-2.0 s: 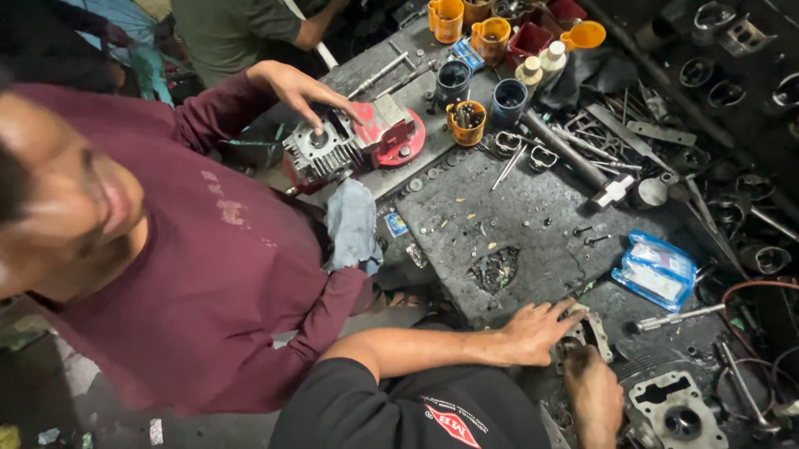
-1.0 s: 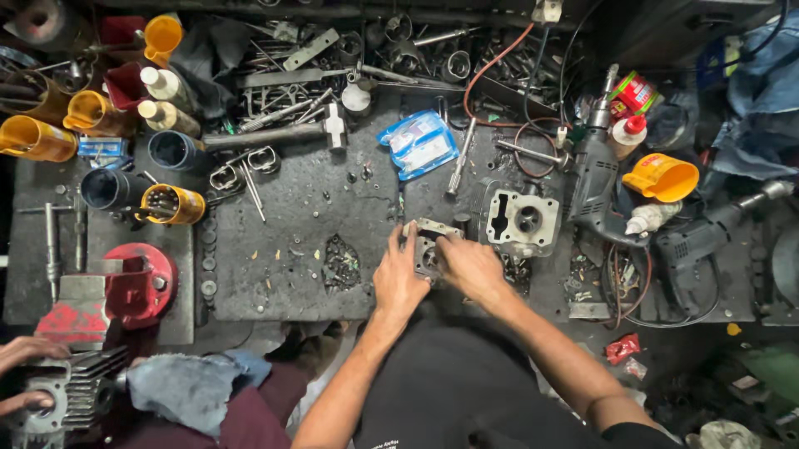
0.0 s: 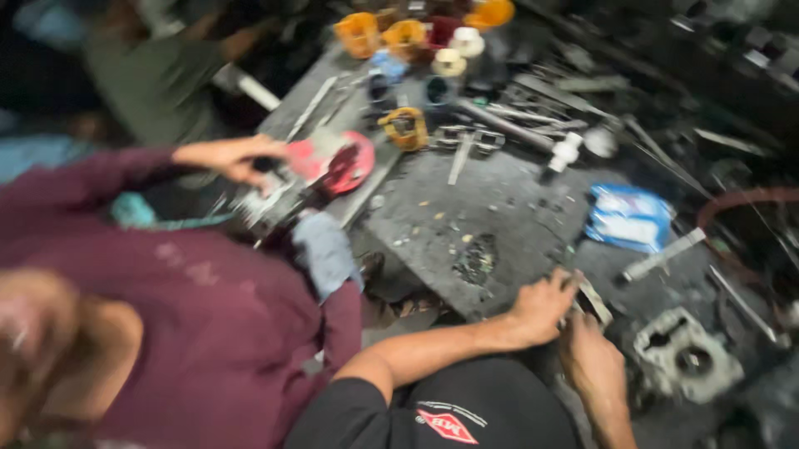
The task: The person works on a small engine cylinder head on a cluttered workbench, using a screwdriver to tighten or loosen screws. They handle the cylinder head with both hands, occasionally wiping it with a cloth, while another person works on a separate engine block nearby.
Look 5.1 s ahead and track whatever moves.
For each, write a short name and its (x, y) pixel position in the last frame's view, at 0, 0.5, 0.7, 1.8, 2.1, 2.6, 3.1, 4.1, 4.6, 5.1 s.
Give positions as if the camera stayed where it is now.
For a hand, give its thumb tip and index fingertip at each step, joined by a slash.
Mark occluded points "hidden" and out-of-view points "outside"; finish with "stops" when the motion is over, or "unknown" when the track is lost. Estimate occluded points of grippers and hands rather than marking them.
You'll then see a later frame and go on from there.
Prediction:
small aluminium cylinder head: (587, 309) (582, 305) (589, 301) (567, 308) (566, 310) (551, 321) (555, 315) (561, 315) stops
small brown scraper blade: hidden hidden hidden (557, 333) (568, 325) (601, 318) (642, 250) (659, 253) stops
left hand: (552, 331)/(575, 271) (555, 333)/(579, 269) (556, 319)/(578, 260) (533, 319)/(566, 272) (540, 320)/(570, 271) (574, 310)/(580, 281) (568, 296)/(567, 272) (555, 296)/(547, 282) (552, 295)/(546, 282) (558, 300)/(555, 275)
right hand: (568, 334)/(579, 323) (565, 334)/(575, 326) (573, 326)/(584, 321) (562, 331)/(565, 320) (562, 336)/(568, 328) (615, 332)/(625, 315) (633, 313)/(668, 288) (768, 299)/outside outside outside

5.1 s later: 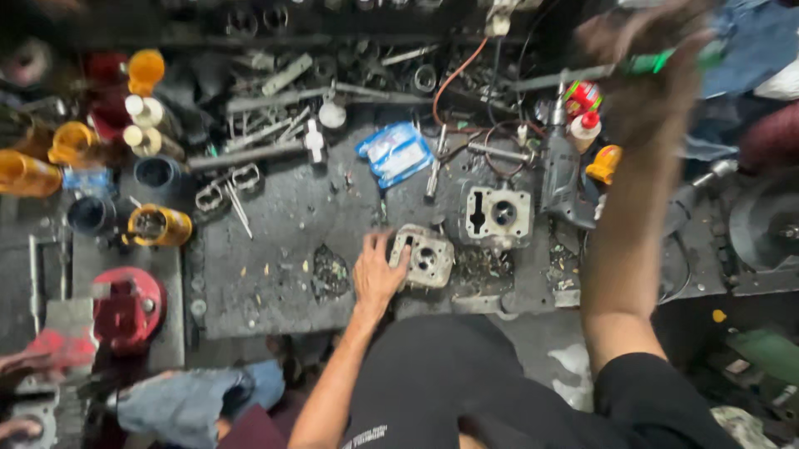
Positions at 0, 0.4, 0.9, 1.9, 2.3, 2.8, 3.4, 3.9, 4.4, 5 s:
small aluminium cylinder head: (423, 257) (426, 259) (398, 252) (415, 226) (417, 217) (418, 233) (402, 218) (394, 218) stops
long green-handled screwdriver: (630, 67) (493, 192) (546, 221) (441, 249) (433, 245) (424, 239) (413, 255) (409, 250) (407, 230) (409, 244)
left hand: (408, 249)/(392, 232) (424, 237)/(425, 224) (375, 232)/(374, 222) (410, 203)/(404, 198) (410, 196)/(403, 187) (409, 202)/(394, 190) (385, 191)/(377, 187) (377, 187)/(371, 186) (383, 190)/(375, 183) (388, 187)/(382, 186)
right hand: (674, 41)/(636, 60) (548, 161)/(504, 175) (544, 200)/(537, 215) (438, 263)/(444, 263) (417, 219)/(412, 220) (435, 232)/(445, 242) (422, 294)/(440, 282) (417, 275)/(431, 277) (424, 250)/(433, 252) (431, 257)/(440, 262)

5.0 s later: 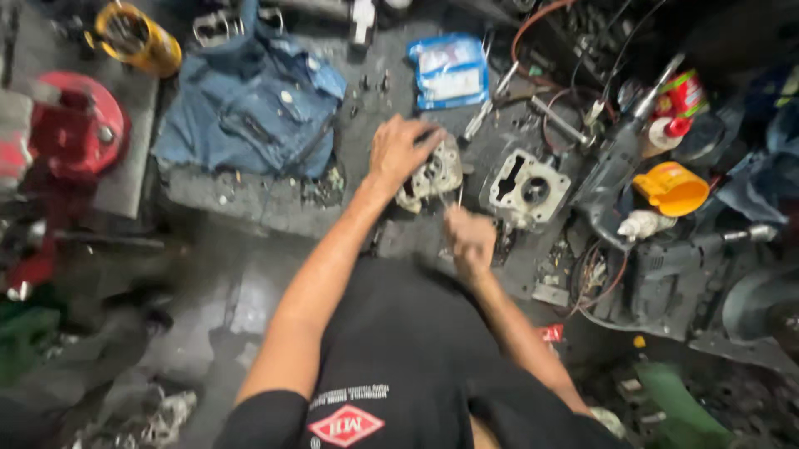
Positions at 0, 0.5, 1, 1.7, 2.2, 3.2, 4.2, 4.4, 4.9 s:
small aluminium cylinder head: (431, 171) (444, 176) (422, 172) (419, 175) (414, 172) (439, 170) (446, 183) (437, 183) (415, 168)
long green-handled screwdriver: (448, 210) (468, 194) (452, 184) (449, 190) (428, 187) (424, 209) (451, 209) (469, 197) (493, 207)
left hand: (445, 133)/(437, 127) (464, 144)/(454, 137) (440, 138)/(432, 134) (443, 144)/(432, 143) (442, 136)/(429, 137) (431, 123)/(431, 116) (454, 140)/(452, 136) (449, 136)/(446, 131) (395, 160)/(382, 150)
right hand: (469, 236)/(471, 242) (490, 209)/(489, 215) (475, 203)/(474, 210) (474, 211)/(474, 221) (433, 208)/(437, 225) (393, 243)/(404, 244) (437, 221)/(450, 224) (469, 211)/(469, 216) (519, 245)/(518, 244)

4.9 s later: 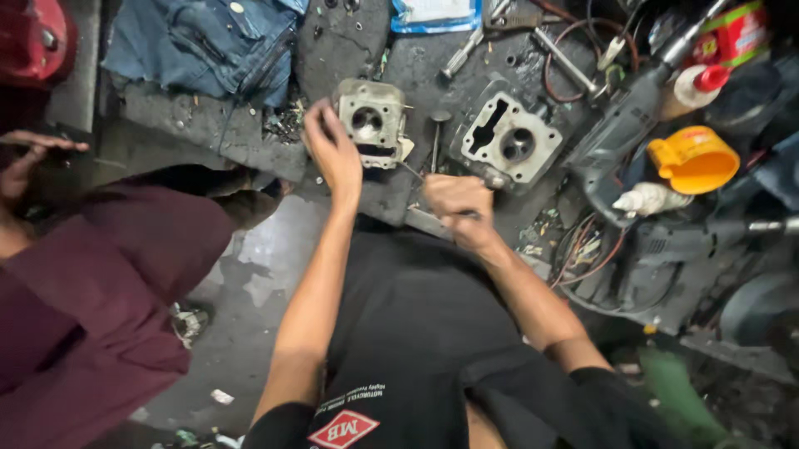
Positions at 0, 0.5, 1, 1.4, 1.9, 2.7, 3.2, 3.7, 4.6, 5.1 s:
small aluminium cylinder head: (370, 123) (411, 157) (354, 122) (374, 114) (375, 96) (381, 83) (385, 80) (385, 81) (389, 90) (380, 84)
long green-handled screwdriver: (427, 182) (466, 179) (430, 167) (387, 105) (410, 78) (421, 75) (419, 91) (418, 87) (387, 63) (431, 99)
left hand: (347, 112)/(333, 99) (405, 201)/(365, 158) (378, 167)/(336, 102) (384, 163)/(338, 79) (382, 147)/(342, 62) (392, 133)/(346, 56) (396, 134)/(344, 55) (398, 133)/(342, 58) (413, 129)/(352, 56) (398, 136)/(331, 69)
right hand: (445, 229)/(451, 226) (509, 200)/(497, 192) (480, 154)/(466, 162) (441, 80)/(429, 95) (475, 71)/(453, 90) (489, 59)/(464, 84) (502, 82)/(473, 104) (490, 75)/(468, 101) (399, 38)/(415, 73) (474, 92)/(471, 114)

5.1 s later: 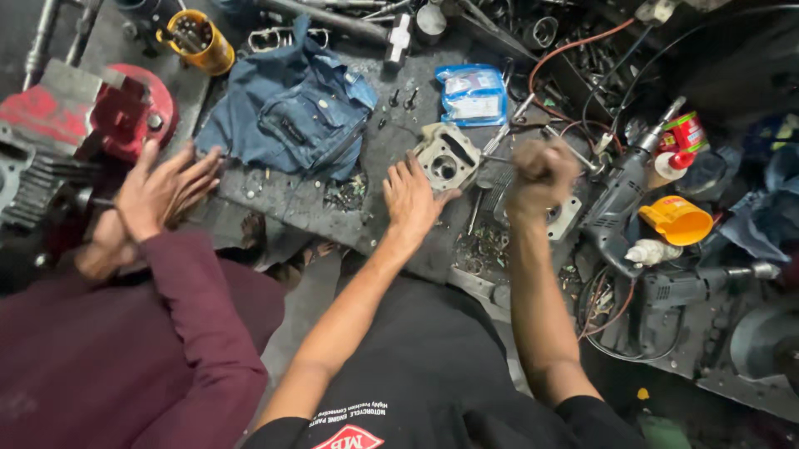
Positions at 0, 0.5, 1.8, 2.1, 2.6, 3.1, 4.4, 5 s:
small aluminium cylinder head: (446, 160) (445, 169) (492, 217) (496, 217) (486, 208) (490, 215) (503, 226) (498, 220)
long green-handled screwdriver: (512, 161) (538, 202) (526, 249) (521, 249) (604, 296) (534, 244) (546, 260) (585, 306)
left hand: (461, 198)/(406, 151) (456, 208)/(435, 134) (508, 254)/(464, 171) (510, 256)/(474, 175) (505, 253)/(467, 178) (509, 258)/(468, 174) (513, 267)/(482, 175) (509, 265)/(480, 178)
right hand: (549, 153)/(542, 171) (571, 212)/(570, 190) (690, 397)/(656, 358) (553, 284)/(574, 307) (628, 349)/(594, 324) (635, 313)/(598, 302) (657, 336)/(629, 331) (690, 376)/(654, 363)

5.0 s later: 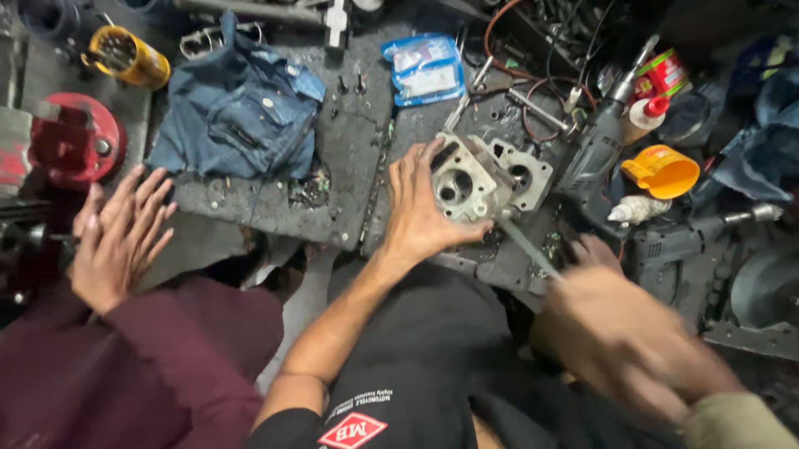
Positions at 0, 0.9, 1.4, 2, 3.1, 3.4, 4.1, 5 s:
small aluminium cylinder head: (463, 183) (466, 192) (474, 201) (476, 202) (468, 194) (466, 203) (429, 201) (410, 193)
long green-handled screwdriver: (549, 268) (610, 287) (495, 219) (495, 228) (526, 232) (523, 232) hidden hidden
left hand: (482, 230)/(436, 141) (480, 249)/(451, 151) (476, 252)/(458, 155) (479, 249)/(460, 157) (477, 243)/(450, 159) (472, 246)/(448, 161) (427, 245)/(427, 168) (384, 208)/(369, 178)
right hand: (661, 334)/(628, 321) (675, 356)/(639, 348) (590, 283)/(589, 289) (582, 288)/(593, 284) (567, 269)/(562, 270) (564, 260)/(554, 265) (453, 187)/(466, 160) (433, 191)/(443, 197)

